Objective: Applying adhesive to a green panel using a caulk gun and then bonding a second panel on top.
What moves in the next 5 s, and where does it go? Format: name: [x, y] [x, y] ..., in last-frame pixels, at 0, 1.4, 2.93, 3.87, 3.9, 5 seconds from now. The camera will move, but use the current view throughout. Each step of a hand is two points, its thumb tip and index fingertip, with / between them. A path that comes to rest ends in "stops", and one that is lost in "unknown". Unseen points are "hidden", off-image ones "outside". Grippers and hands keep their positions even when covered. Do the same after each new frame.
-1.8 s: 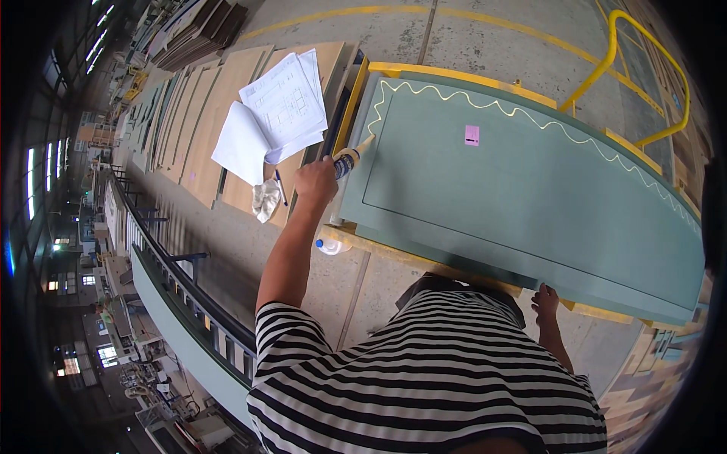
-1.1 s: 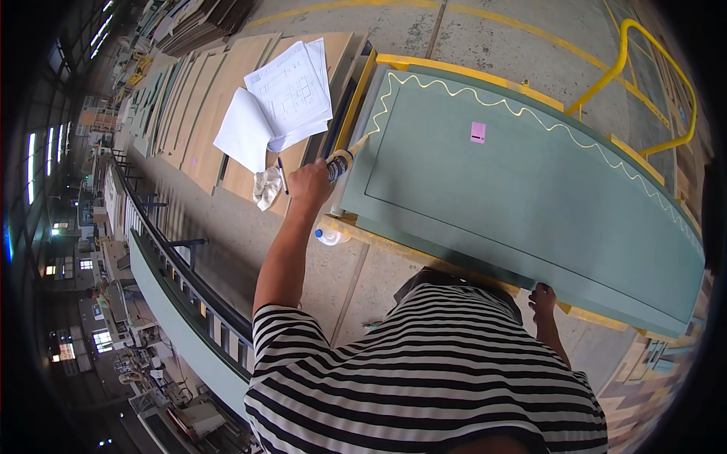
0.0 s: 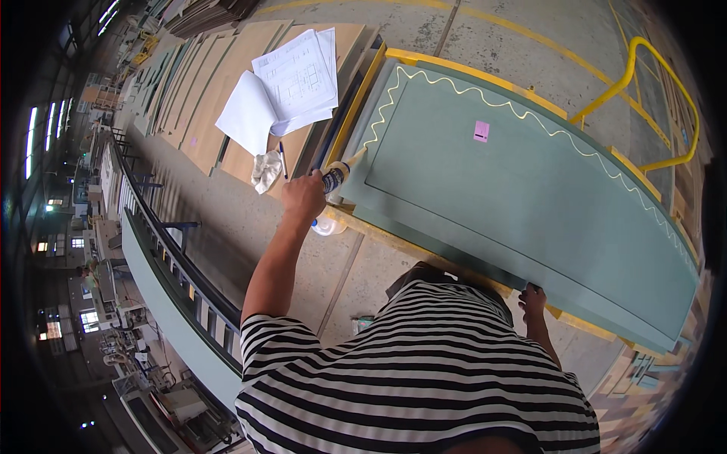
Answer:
glue bottle with blue label: [332, 178] [323, 210] [333, 236] [357, 240] [357, 240] [388, 252]
left hand: [315, 189]/[314, 184] [309, 224]/[307, 217] [320, 250]/[317, 244] [340, 251]/[339, 245] [341, 251]/[340, 244] [366, 263]/[370, 248]
right hand: [529, 282]/[528, 285] [527, 283]/[526, 285] [529, 280]/[527, 283] [527, 288]/[526, 290] [527, 289]/[526, 291] [510, 328]/[509, 327]

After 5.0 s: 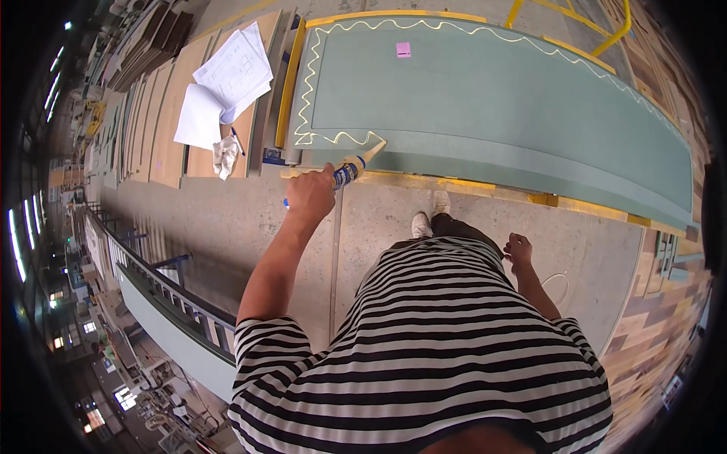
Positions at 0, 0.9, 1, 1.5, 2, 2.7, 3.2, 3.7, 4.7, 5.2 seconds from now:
glue bottle with blue label: [345, 173] [375, 167] [377, 170] [401, 158] [423, 173] [448, 162] [467, 165] [485, 162] [520, 169] [535, 164]
left hand: [327, 190]/[326, 174] [348, 177]/[352, 164] [351, 179]/[355, 166] [378, 167]/[381, 153] [397, 182]/[400, 167] [424, 166]/[428, 153] [445, 170]/[451, 153] [462, 162]/[468, 151] [501, 166]/[507, 155] [520, 160]/[524, 151]
right hand: [510, 233]/[510, 235] [507, 268]/[504, 270] [508, 269]/[505, 270] [526, 273]/[524, 273] [529, 275]/[526, 277] [529, 281]/[526, 282] [529, 284]/[526, 285] [528, 290]/[524, 291] [527, 303]/[523, 303] [532, 308]/[527, 308]

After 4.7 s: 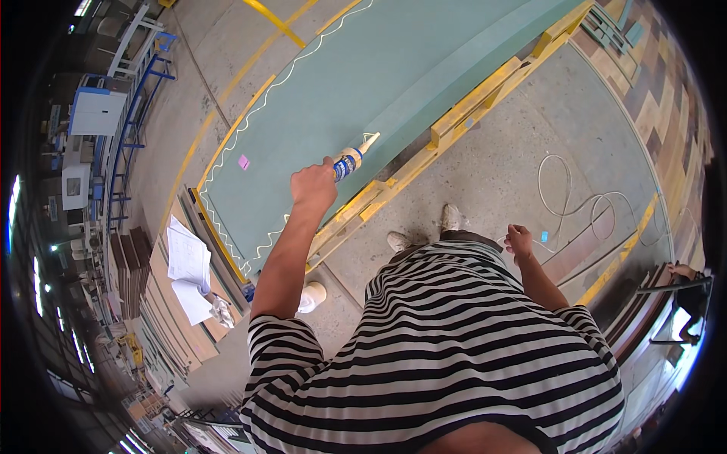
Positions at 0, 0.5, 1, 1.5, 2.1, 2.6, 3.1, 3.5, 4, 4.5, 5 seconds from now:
glue bottle with blue label: [344, 166] [352, 148] [373, 135] [379, 118] [401, 100] [406, 88] [422, 77] [423, 68] [439, 61] [444, 50] [453, 40]
left hand: [325, 182]/[325, 169] [333, 162]/[333, 151] [352, 149]/[352, 139] [359, 129]/[359, 119] [380, 109]/[380, 99] [386, 97]/[387, 87] [399, 84]/[400, 75] [405, 76]/[404, 66] [419, 64]/[420, 57] [424, 52]/[426, 45] [433, 40]/[436, 34]
right hand: [509, 224]/[508, 227] [519, 224]/[518, 227] [529, 222]/[528, 225] [532, 232]/[530, 234] [531, 242]/[528, 244] [538, 229]/[535, 231] [539, 227]/[536, 229] [544, 222]/[541, 225] [546, 220]/[543, 223] [550, 221]/[546, 225] [552, 214]/[549, 218]

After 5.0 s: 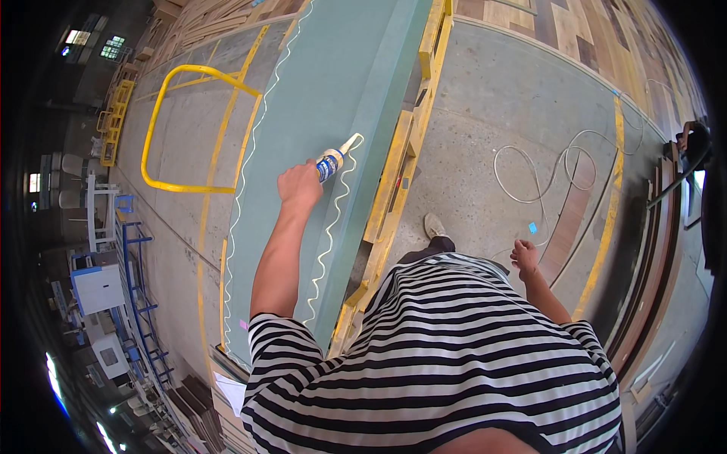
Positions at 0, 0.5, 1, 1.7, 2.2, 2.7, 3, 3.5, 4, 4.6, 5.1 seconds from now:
glue bottle with blue label: [327, 166] [332, 151] [336, 135] [346, 113] [344, 99] [357, 84] [354, 79] [366, 65] [367, 55] [376, 38] [371, 28]
left hand: [309, 182]/[309, 172] [312, 167]/[313, 157] [317, 148]/[317, 140] [327, 125]/[328, 117] [327, 112]/[326, 104] [338, 94]/[339, 87] [336, 88]/[336, 82] [349, 75]/[348, 69] [352, 64]/[350, 59] [360, 46]/[359, 41] [356, 34]/[356, 31]
right hand: [515, 239]/[515, 241] [519, 227]/[519, 230] [519, 233]/[519, 234] [529, 212]/[528, 215] [532, 189]/[532, 193] [531, 182]/[531, 186] [534, 175]/[533, 179] [539, 170]/[538, 175] [547, 165]/[545, 170] [547, 162]/[545, 166] [542, 142]/[542, 146]

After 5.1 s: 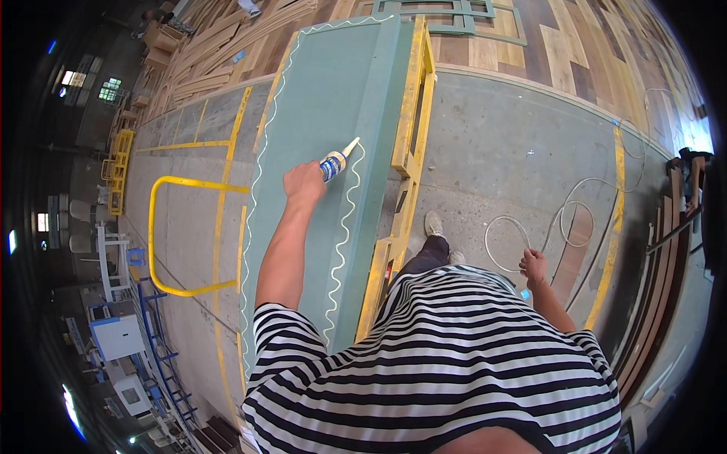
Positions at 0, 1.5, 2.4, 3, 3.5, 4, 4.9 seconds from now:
glue bottle with blue label: [331, 167] [338, 107] [357, 72] [359, 53] [370, 38] [373, 31] [374, 10]
left hand: [314, 180]/[314, 173] [323, 126]/[324, 120] [334, 99]/[336, 93] [339, 80]/[339, 76] [349, 64]/[349, 60] [350, 57]/[350, 54] [355, 35]/[354, 34]
right hand: [525, 249]/[525, 250] [517, 232]/[516, 234] [532, 182]/[532, 186] [539, 176]/[538, 180] [549, 172]/[548, 176] [551, 166]/[551, 171] [545, 138]/[545, 143]

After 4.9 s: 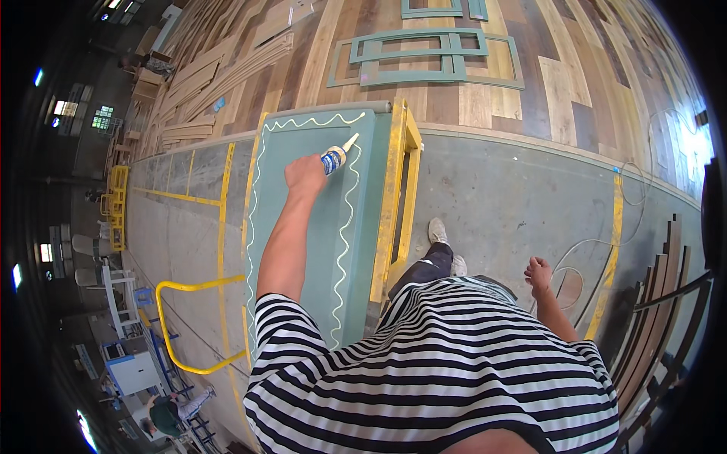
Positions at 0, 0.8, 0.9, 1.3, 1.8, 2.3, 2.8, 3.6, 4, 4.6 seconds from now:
glue bottle with blue label: [331, 161] [332, 163] [337, 169] [359, 144] [443, 96] [454, 116] [433, 137] stops
left hand: [316, 174]/[316, 168] [335, 184]/[322, 174] [344, 189]/[330, 179] [385, 164]/[366, 154] [453, 143]/[437, 120] [460, 177]/[449, 172] [469, 235]/[458, 232] [501, 229]/[495, 234] [479, 288]/[473, 286] [446, 402]/[445, 402]
right hand: [531, 257]/[531, 259] [528, 240]/[528, 242] [527, 234]/[528, 236] [433, 169]/[437, 152] [437, 130]/[438, 122] [460, 134]/[458, 124] [435, 147]/[434, 136] [539, 178]/[540, 172] [506, 200]/[502, 189] [352, 362]/[328, 356]

